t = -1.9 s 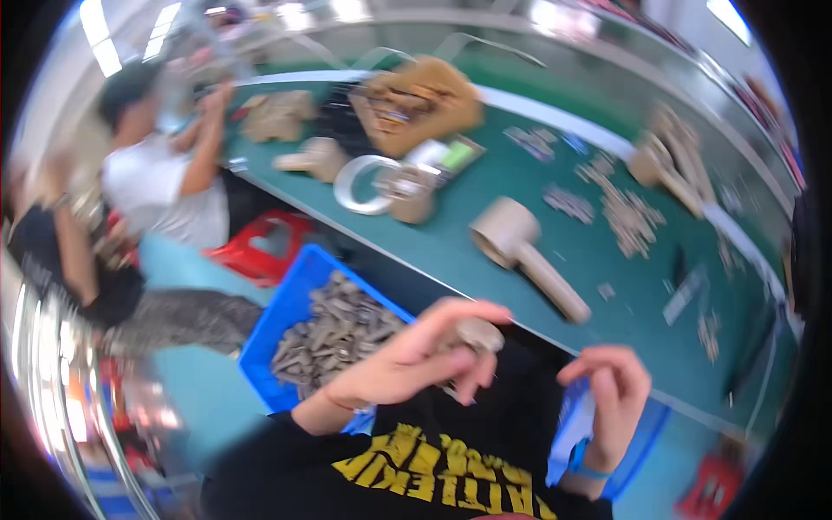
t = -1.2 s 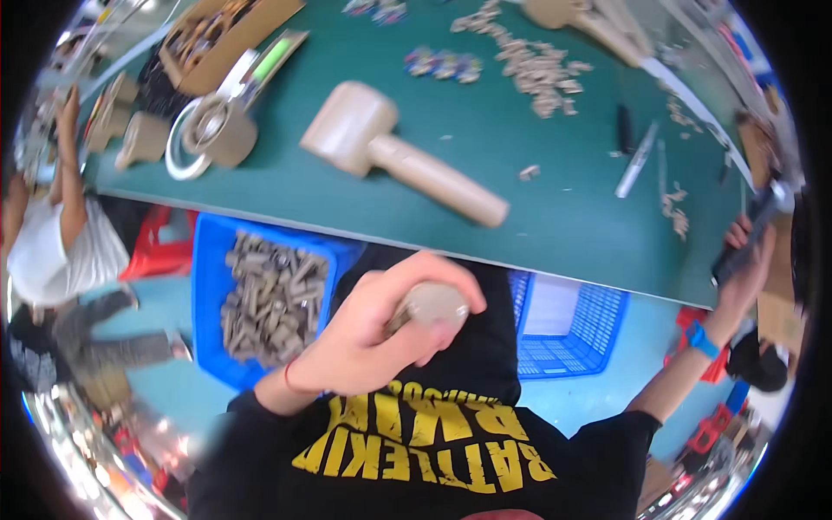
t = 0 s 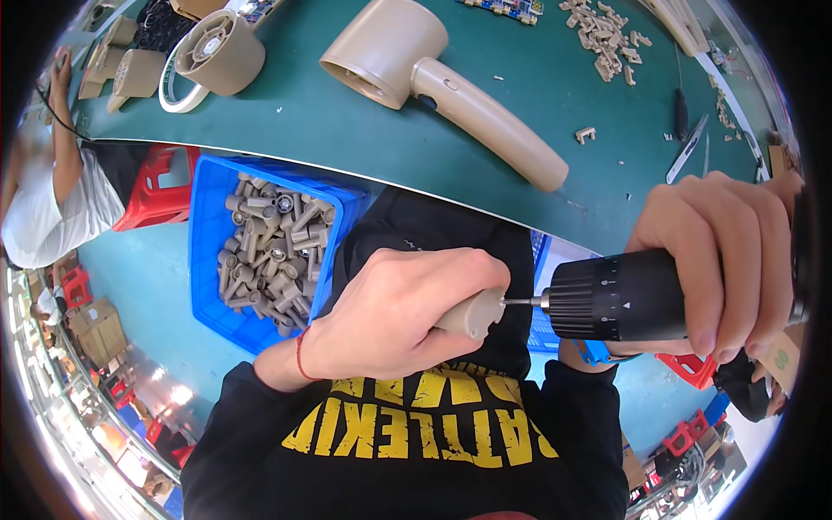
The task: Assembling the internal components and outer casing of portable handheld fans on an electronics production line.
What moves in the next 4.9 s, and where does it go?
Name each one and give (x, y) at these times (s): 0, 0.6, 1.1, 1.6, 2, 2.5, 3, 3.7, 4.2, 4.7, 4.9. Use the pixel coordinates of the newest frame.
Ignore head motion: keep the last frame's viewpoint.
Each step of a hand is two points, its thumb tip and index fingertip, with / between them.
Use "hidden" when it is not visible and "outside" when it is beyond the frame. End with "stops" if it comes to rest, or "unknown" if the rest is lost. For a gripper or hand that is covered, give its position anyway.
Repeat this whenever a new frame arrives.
beige handheld fan: (465, 316) (468, 313) (458, 293) (458, 297) (460, 297) (462, 296) (462, 290) (462, 288) (426, 272) (250, 110) (270, 50)
black electric screwdriver: (663, 295) (665, 301) (670, 270) (662, 281) (660, 287) (664, 289) (670, 285) (672, 284) (706, 282) (771, 299) (755, 254)
left hand: (476, 321)/(494, 291) (474, 320)/(493, 291) (470, 297)/(493, 275) (466, 301)/(485, 282) (464, 297)/(481, 280) (466, 295)/(483, 279) (465, 294)/(483, 274) (468, 293)/(483, 272) (469, 274)/(472, 264) (270, 97)/(261, 89) (277, 56)/(270, 37)
right hand: (794, 214)/(774, 263) (793, 215)/(782, 239) unknown

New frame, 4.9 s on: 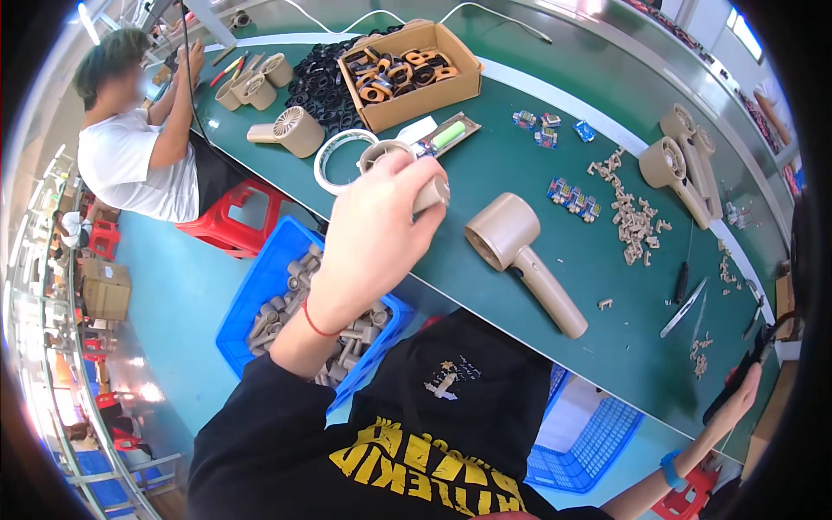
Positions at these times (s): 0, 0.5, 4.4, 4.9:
beige handheld fan: (430, 195) (402, 197) hidden hidden
black electric screwdriver: (738, 380) (743, 355) hidden hidden
left hand: (433, 201)/(434, 186) (411, 211)/(415, 196) (261, 38)/(266, 30) (260, 49)/(262, 36)
right hand: (759, 368)/(752, 350) (741, 359)/(752, 346) unknown

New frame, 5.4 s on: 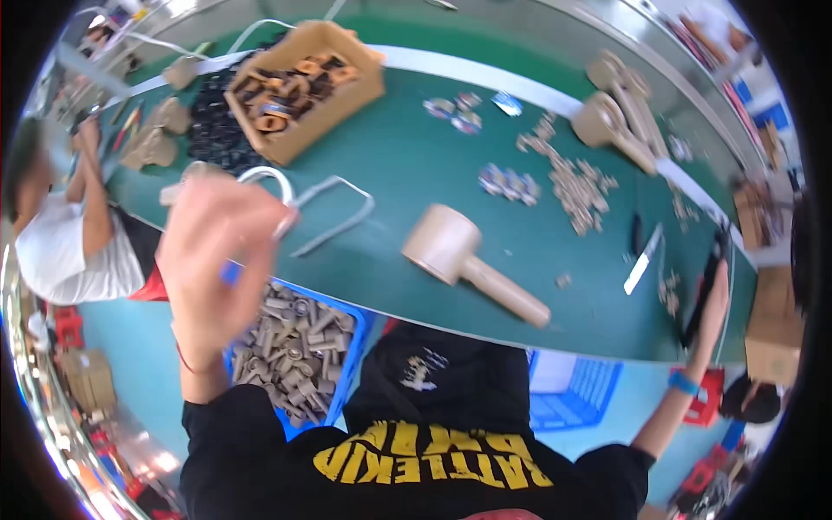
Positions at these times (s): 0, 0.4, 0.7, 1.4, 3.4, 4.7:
black electric screwdriver: (706, 286) (713, 322) stops
beige handheld fan with blue battery: (468, 265) (474, 276) (484, 305) (479, 313) (503, 304) (492, 331)
beige fan handle cover: hidden hidden hidden hidden (518, 341) (504, 372)
left hand: (273, 233)/(277, 202) (455, 292)/(488, 254) (462, 322)/(483, 289) (460, 326)/(486, 281) (501, 349)/(499, 206) (499, 361)/(465, 249)
right hand: (717, 272)/(725, 259) (625, 334)/(638, 317) (516, 357)/(543, 313) (495, 349)/(520, 325) (517, 321)/(486, 316) (518, 329)/(463, 338)

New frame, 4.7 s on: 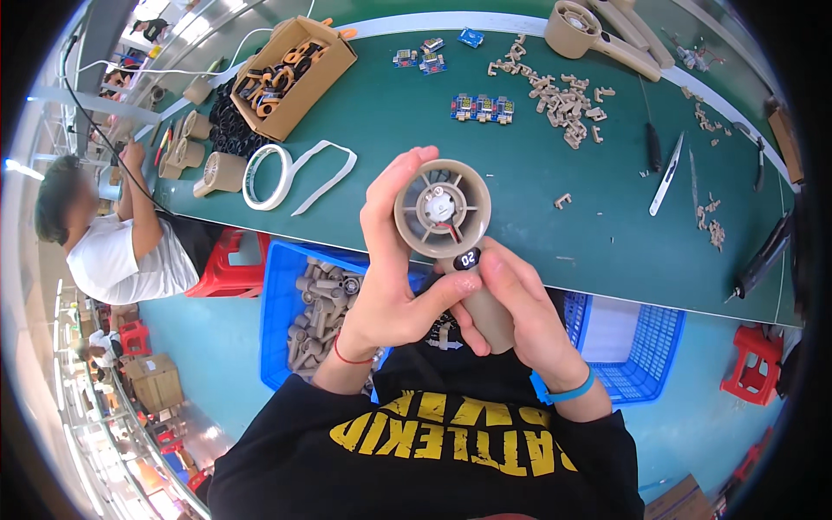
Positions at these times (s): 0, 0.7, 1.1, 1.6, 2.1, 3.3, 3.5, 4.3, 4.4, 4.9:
black electric screwdriver: (763, 257) (763, 257) (763, 257) (769, 254) (746, 244) (778, 196) (772, 184) (765, 210) stops
beige handheld fan with blue battery: (462, 250) (429, 391) (480, 395) (482, 369) (490, 363) (391, 284) (404, 244) (415, 378) (421, 385) (390, 394)
beige fan handle cover: (482, 299) (465, 383) (498, 379) (496, 350) (500, 349) (408, 256) (436, 211) (423, 371) (427, 380) (381, 385)
metal tweezers: (667, 175) (667, 175) (667, 175) (667, 175) (667, 175) (667, 175) (667, 175) (287, 218) (226, 201) (200, 163)
left hand: (480, 287)/(399, 156) (447, 386)/(479, 357) (494, 397)/(516, 393) (503, 328)/(526, 367) (521, 351)/(502, 383) (454, 213)/(467, 250) (464, 163)/(469, 218) (469, 351)/(478, 370) (472, 361)/(479, 380) (420, 352)/(439, 375)
right hand: (493, 246)/(441, 265) (457, 394)/(472, 381) (728, 232)/(755, 222) (771, 243)/(773, 238) unknown

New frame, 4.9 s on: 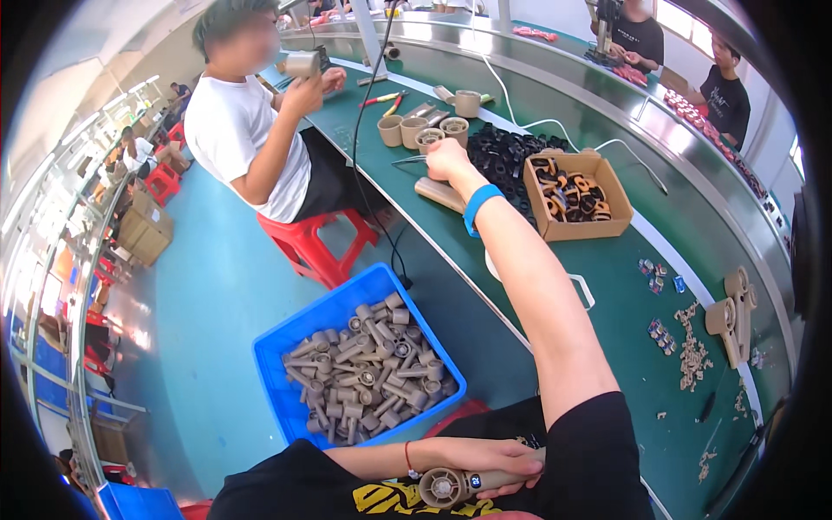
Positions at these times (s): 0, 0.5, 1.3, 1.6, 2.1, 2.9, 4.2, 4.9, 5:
black electric screwdriver: hidden hidden hidden hidden hidden hidden (741, 406) (728, 424) (729, 423)
beige handheld fan with blue battery: (476, 482) (460, 437) (604, 391) (604, 390) (601, 397) (614, 411) (622, 409) (619, 417) (620, 417)
beige fan handle cover: (504, 476) (487, 428) (653, 402) (678, 395) (657, 366) (643, 352) stops
metal tweezers: (416, 159) (404, 183) hidden hidden hidden hidden hidden hidden hidden
left hand: (541, 463)/(525, 485) (536, 420)/(518, 447) (578, 399)/(613, 374) (583, 398)/(611, 372) (581, 402)/(606, 380) (597, 414)/(621, 399) (616, 416)/(638, 394) (617, 417)/(626, 413) (617, 417)/(626, 413)
right hand: (425, 159)/(426, 154) (520, 433)/(507, 390) (644, 429)/(669, 405) (674, 422)/(687, 405) (658, 382)/(673, 362) unknown

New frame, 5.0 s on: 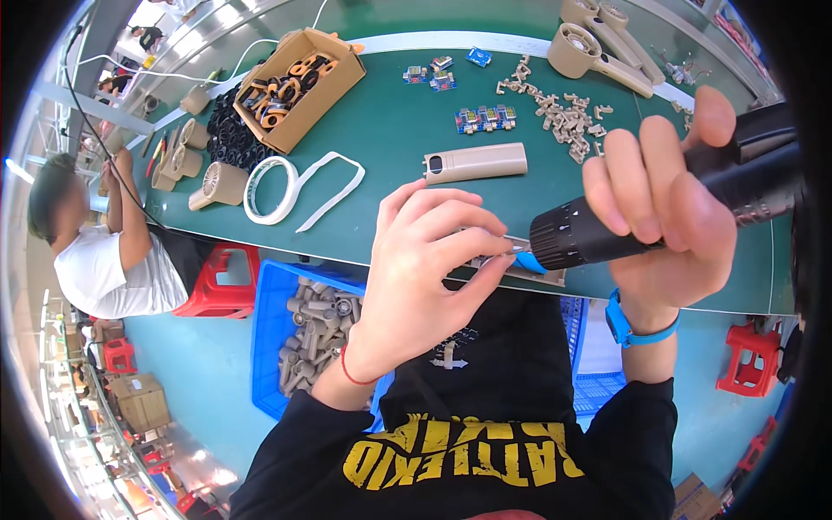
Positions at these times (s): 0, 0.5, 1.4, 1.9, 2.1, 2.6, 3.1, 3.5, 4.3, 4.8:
black electric screwdriver: (673, 198) (657, 220) (556, 147) (482, 146) (491, 155) (538, 217) (752, 182) (752, 179) (717, 197) (717, 197)
beige handheld fan with blue battery: (491, 261) (485, 269) (483, 252) (485, 247) (484, 245) (479, 246) (480, 249) (482, 251) (475, 252) (472, 255)
beige fan handle cover: (476, 162) (476, 162) (476, 162) (476, 162) (476, 162) (476, 162) (476, 162) (476, 162) (536, 240) (518, 257)
left hand: (490, 263)/(493, 254) (486, 264)/(488, 258) (472, 268)/(477, 226) (473, 261)/(479, 224) (473, 263)/(476, 222) (469, 259)/(471, 216) (465, 262)/(475, 229) (462, 274)/(478, 230) (461, 275)/(467, 204) (463, 283)/(472, 224)
right hand: (692, 190)/(702, 100) (661, 230)/(697, 135) (502, 206)/(513, 113) (474, 200)/(488, 126) (460, 204)/(480, 135) (444, 203)/(454, 147) (729, 171)/(735, 164) (745, 185)/(761, 170) (572, 271)/(549, 221) (555, 291)/(528, 252)

